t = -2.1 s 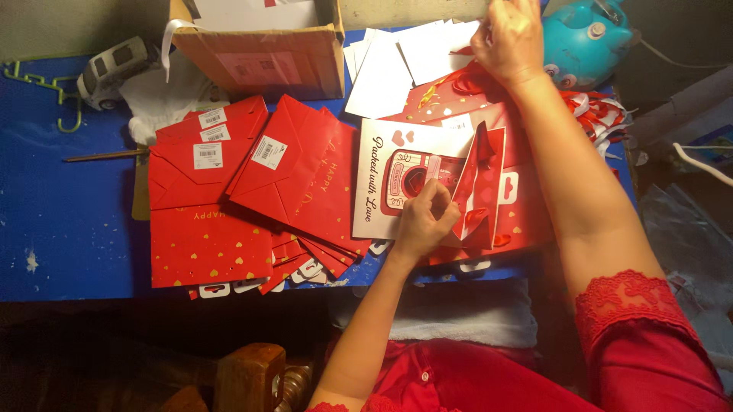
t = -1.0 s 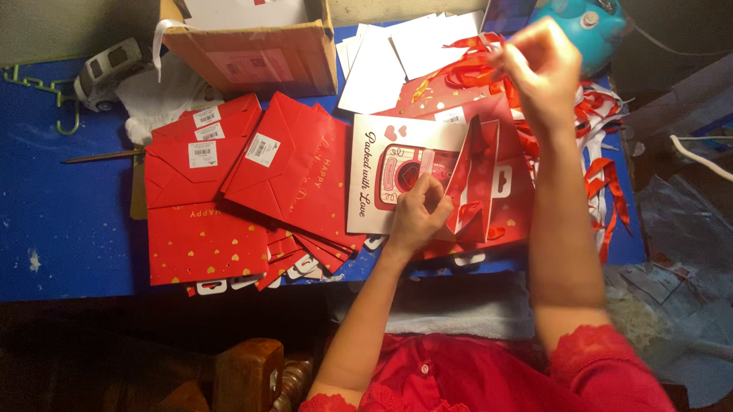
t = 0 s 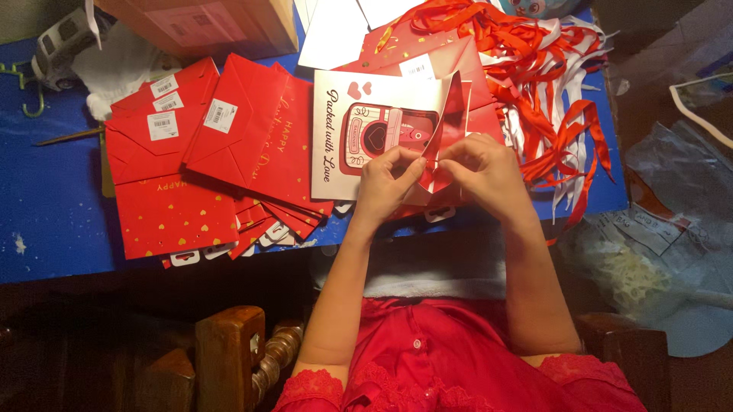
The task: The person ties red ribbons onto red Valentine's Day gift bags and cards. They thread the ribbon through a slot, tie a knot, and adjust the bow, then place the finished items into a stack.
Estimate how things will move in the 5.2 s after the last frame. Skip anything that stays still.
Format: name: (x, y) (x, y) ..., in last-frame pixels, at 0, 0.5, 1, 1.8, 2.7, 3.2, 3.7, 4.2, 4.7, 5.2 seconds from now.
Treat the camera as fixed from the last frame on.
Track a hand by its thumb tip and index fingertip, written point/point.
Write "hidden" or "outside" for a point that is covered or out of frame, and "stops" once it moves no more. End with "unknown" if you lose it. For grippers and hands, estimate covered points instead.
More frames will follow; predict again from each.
red ribbon: (441, 169) (440, 170) (427, 162) (425, 161) (424, 153) (414, 152) (404, 151) (401, 166) (393, 158) (398, 174)
left hand: (423, 162)/(422, 163) (434, 164)/(427, 160) (419, 157)/(419, 150) (417, 156)/(417, 154) (425, 162)/(423, 149) (419, 150)/(413, 158) (401, 142)/(397, 153) (425, 163)/(424, 157) (411, 149)/(412, 152) (427, 162)/(421, 159)
right hand: (445, 164)/(444, 157) (443, 168)/(446, 161) (432, 162)/(432, 156) (429, 158)/(444, 133) (438, 162)/(434, 154) (430, 166)/(432, 157) stops

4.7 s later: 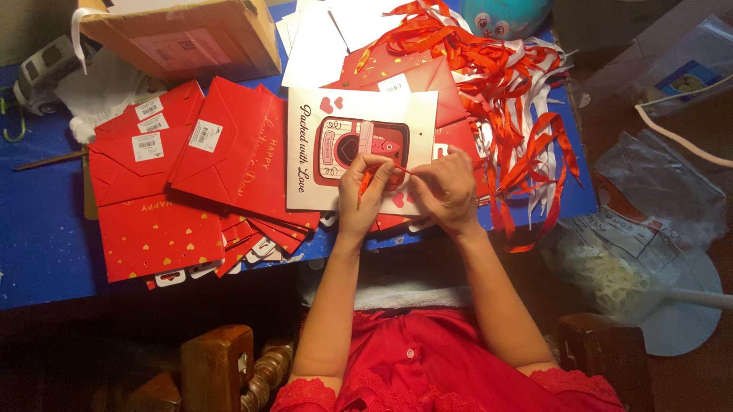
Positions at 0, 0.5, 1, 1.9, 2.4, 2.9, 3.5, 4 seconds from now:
red ribbon: (377, 172) (382, 188) (371, 176) (366, 169) (363, 163) (370, 161) (355, 159) (363, 162)
left hand: (393, 163)/(394, 166) (409, 175)/(404, 173) (390, 160)/(389, 164) (379, 158)/(380, 163) (387, 163)/(383, 152) (413, 179)/(409, 167) (396, 162)/(398, 167) (338, 153)/(333, 154)

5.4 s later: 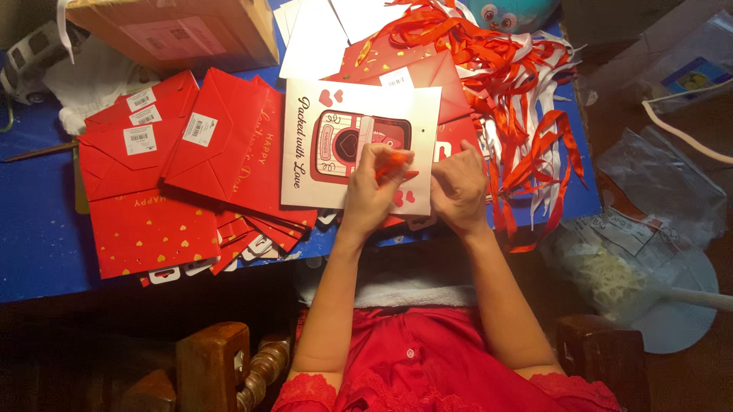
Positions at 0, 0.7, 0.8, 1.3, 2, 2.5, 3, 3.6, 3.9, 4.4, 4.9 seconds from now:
red ribbon: (387, 161) (390, 166) (389, 165) (393, 175) (390, 173) (374, 160) (363, 180) (353, 190) (358, 195) (338, 163) (368, 212)
left hand: (411, 167)/(400, 152) (398, 167)/(397, 162) (395, 166)/(393, 158) (412, 171)/(406, 168) (413, 170)/(405, 169) (392, 158)/(375, 138) (347, 155)/(341, 131) (325, 145)/(343, 155) (342, 138)/(355, 126) (270, 121)/(275, 94) (354, 121)/(354, 104)
right hand: (425, 176)/(427, 167) (423, 177)/(426, 169) (423, 178)/(425, 168) (424, 177)/(427, 169) (423, 176)/(426, 169) (430, 170)/(429, 172) (440, 167)/(437, 176) (414, 180)/(425, 157) (408, 193)/(409, 181) (412, 195)/(411, 194) (423, 186)/(417, 174)

